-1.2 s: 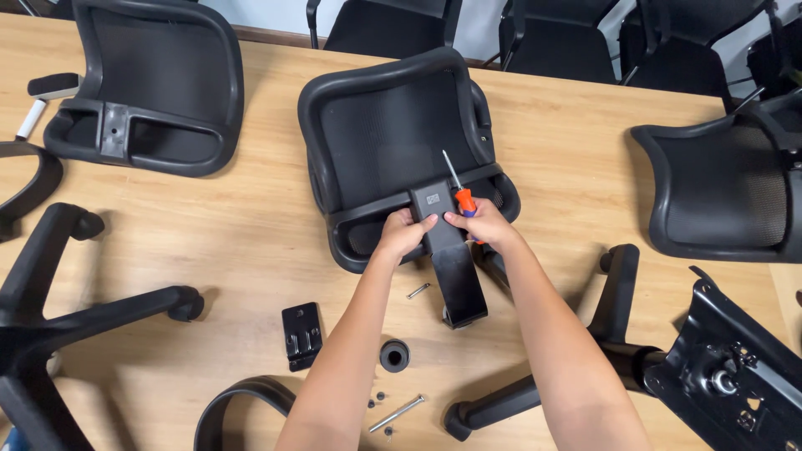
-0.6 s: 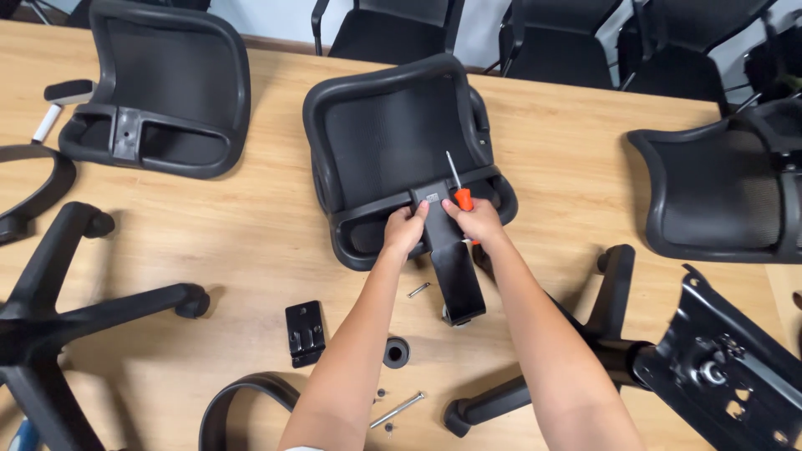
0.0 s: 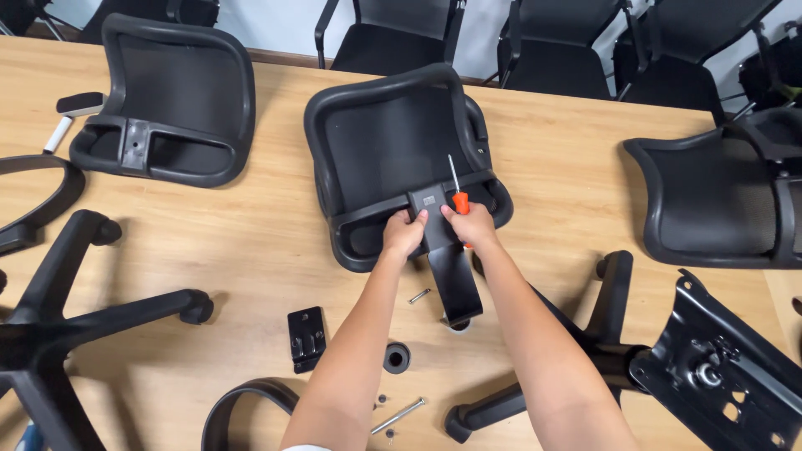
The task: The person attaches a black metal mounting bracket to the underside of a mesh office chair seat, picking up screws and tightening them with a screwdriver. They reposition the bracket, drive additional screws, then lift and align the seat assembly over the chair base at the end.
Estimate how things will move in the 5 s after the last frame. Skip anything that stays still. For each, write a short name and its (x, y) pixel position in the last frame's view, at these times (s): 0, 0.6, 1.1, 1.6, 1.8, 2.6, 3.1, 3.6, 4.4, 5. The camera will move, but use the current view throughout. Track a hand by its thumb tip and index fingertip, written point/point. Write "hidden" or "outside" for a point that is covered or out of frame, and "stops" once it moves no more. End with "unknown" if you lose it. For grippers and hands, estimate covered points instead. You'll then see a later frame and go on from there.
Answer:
orange and blue screwdriver: (460, 202) (446, 236) (404, 293) (406, 322) (424, 323) (428, 346) (427, 362) stops
mesh chair back with metal bracket: (401, 175) (390, 143) (390, 143) (390, 143) (390, 143) (390, 143) (397, 159) (403, 162) (398, 166) (397, 160)
left hand: (425, 211)/(423, 213) (408, 222)/(414, 227) (362, 310)/(362, 301) (322, 371)/(299, 359) (310, 390)/(277, 367) (322, 371)/(313, 370) (328, 337)/(321, 338) (349, 311)/(342, 313) (438, 298)/(438, 293) (424, 267)/(425, 258)
right hand: (442, 208)/(454, 220) (435, 231)/(434, 233) (401, 295)/(402, 283) (400, 324)/(405, 306) (417, 326)/(422, 309) (420, 352)/(429, 341) (432, 307)/(453, 298) (432, 300)/(465, 269) (405, 259)/(432, 250) (520, 318)/(518, 320)

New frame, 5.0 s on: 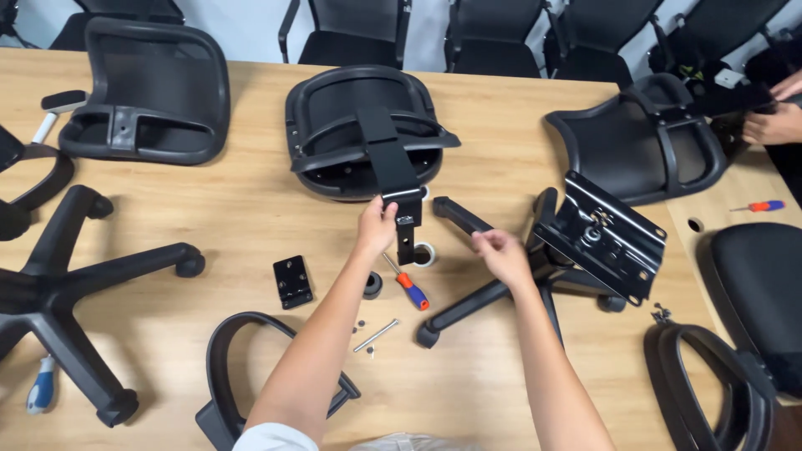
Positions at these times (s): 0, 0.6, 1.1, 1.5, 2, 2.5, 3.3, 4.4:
mesh chair back with metal bracket: (367, 135) (371, 149) (370, 141) (362, 139) (367, 125) (375, 123) (377, 132) (383, 161)
left hand: (395, 204)/(396, 198) (402, 207)/(401, 202) (412, 233)/(411, 227) (389, 232)/(388, 224) (388, 235)/(389, 229) (395, 238)/(395, 230) (421, 236)/(408, 232) (474, 306)/(459, 290)
right hand: (474, 235)/(474, 240) (502, 258)/(504, 259) (498, 277)/(498, 277) (484, 276)/(484, 275) (441, 278)/(436, 252) (435, 278)/(432, 254) (465, 259)/(463, 243) (536, 235)/(551, 220)

